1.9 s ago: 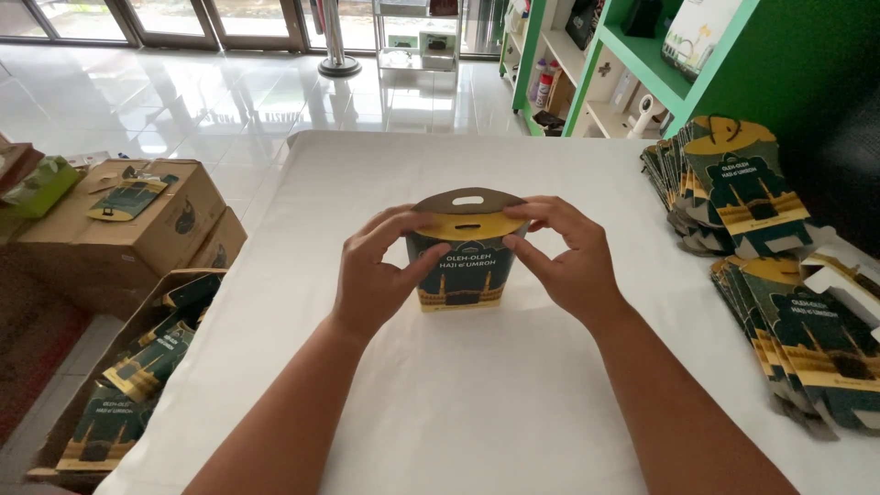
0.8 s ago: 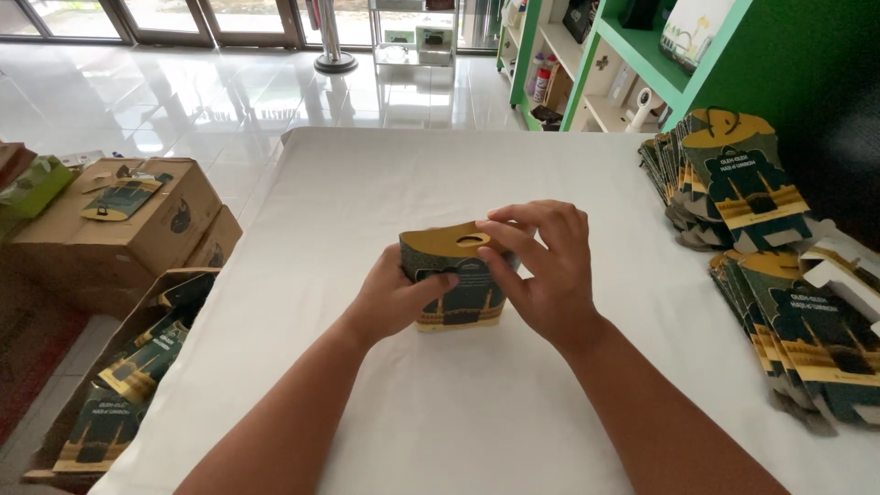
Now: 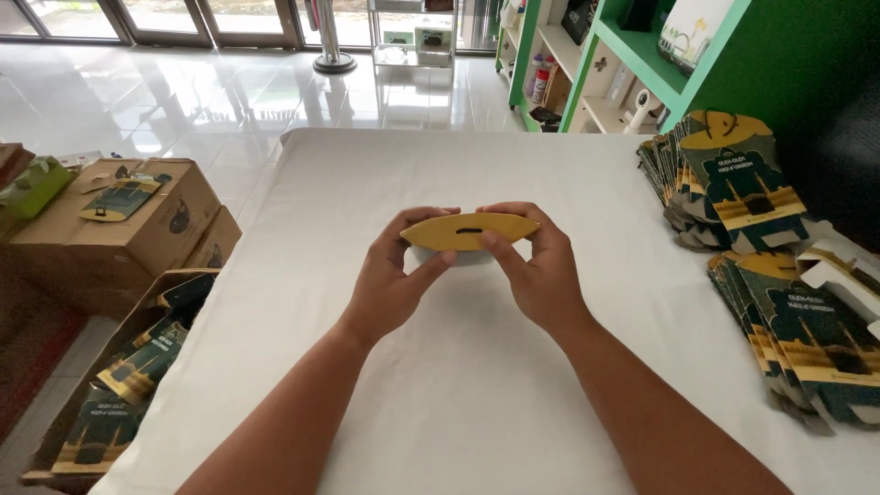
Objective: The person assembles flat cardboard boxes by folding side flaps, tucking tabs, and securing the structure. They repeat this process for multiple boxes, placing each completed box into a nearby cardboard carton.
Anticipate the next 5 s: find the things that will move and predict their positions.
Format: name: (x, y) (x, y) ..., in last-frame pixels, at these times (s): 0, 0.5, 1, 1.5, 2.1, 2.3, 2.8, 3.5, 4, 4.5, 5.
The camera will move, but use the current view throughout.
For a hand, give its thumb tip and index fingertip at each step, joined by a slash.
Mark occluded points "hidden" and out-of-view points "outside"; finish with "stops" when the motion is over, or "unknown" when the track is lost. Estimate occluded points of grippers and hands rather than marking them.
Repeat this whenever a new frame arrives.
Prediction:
green and gold gift box: (467, 239) (461, 245) (465, 264) (461, 261) (468, 258) (453, 260) (465, 264) (463, 240) (465, 226) (446, 208) (470, 221)
left hand: (458, 252)/(448, 215) (427, 228)/(453, 217) (465, 253)/(459, 245) (423, 225)/(453, 245) (459, 282)/(451, 242) (460, 281)/(453, 243) (465, 286)/(459, 245) (442, 278)/(433, 227) (437, 269)/(406, 213) (449, 239)/(449, 226) (459, 268)/(445, 251)
right hand: (486, 236)/(489, 210) (516, 223)/(472, 213) (462, 254)/(464, 242) (489, 231)/(462, 241) (495, 241)/(497, 204) (468, 262)/(464, 255) (477, 270)/(469, 243) (473, 267)/(480, 236) (473, 257)/(477, 235) (473, 245)/(480, 197) (484, 239)/(490, 246)

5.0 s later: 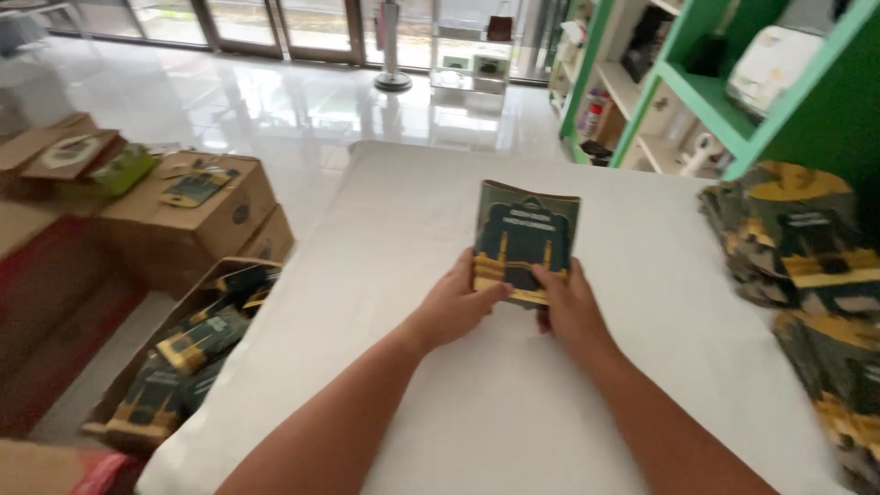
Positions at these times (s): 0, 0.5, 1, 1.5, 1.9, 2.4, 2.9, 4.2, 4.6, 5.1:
green and gold gift box: (523, 243) (472, 175) (129, 201) (232, 307) hidden hidden hidden hidden hidden hidden
green and gold gift box with cord handle: (811, 237) (811, 237) (811, 237) (811, 237) (811, 237) (811, 237) (814, 228) (496, 279) (535, 252) (526, 242)
left hand: (511, 288)/(497, 270) (462, 225)/(435, 196) (115, 235)/(101, 238) (166, 297)/(153, 310) (381, 219)/(365, 187) (510, 308)/(500, 273) (507, 303)/(499, 272) (470, 249)/(470, 242) (421, 210)/(431, 203) (493, 243)/(495, 235)
right hand: (537, 262)/(541, 270) (553, 262)/(526, 270) (542, 264)/(511, 285) (533, 278)/(509, 306) (517, 291)/(502, 299) (703, 244)/(719, 234) (762, 272)/(794, 252) (522, 257)/(532, 278) (549, 262)/(533, 256) (534, 266)/(535, 239)

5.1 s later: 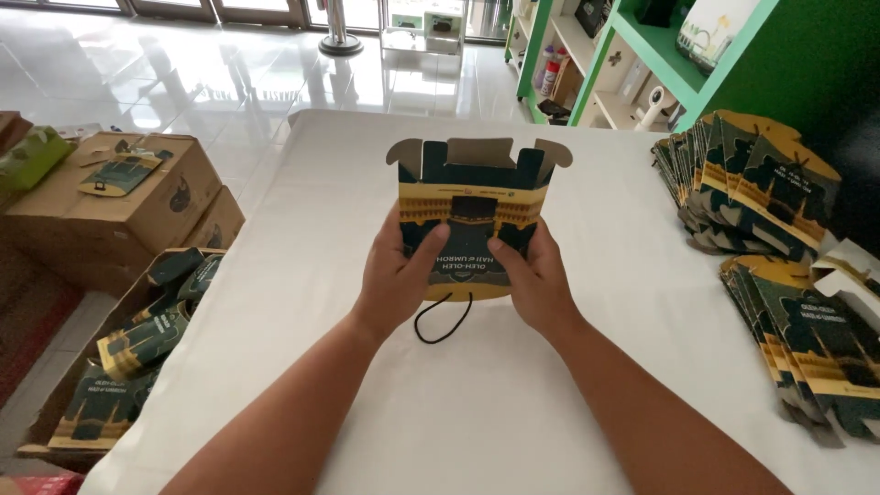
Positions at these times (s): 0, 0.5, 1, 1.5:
green and gold gift box with cord handle: (470, 223) (462, 236) (476, 233) (482, 247)
left hand: (447, 220)/(449, 211) (496, 285)/(445, 185) (498, 273)/(453, 198) (460, 262)/(426, 200)
right hand: (493, 239)/(492, 210) (459, 265)/(480, 193) (509, 241)/(534, 188) (507, 239)/(499, 218)

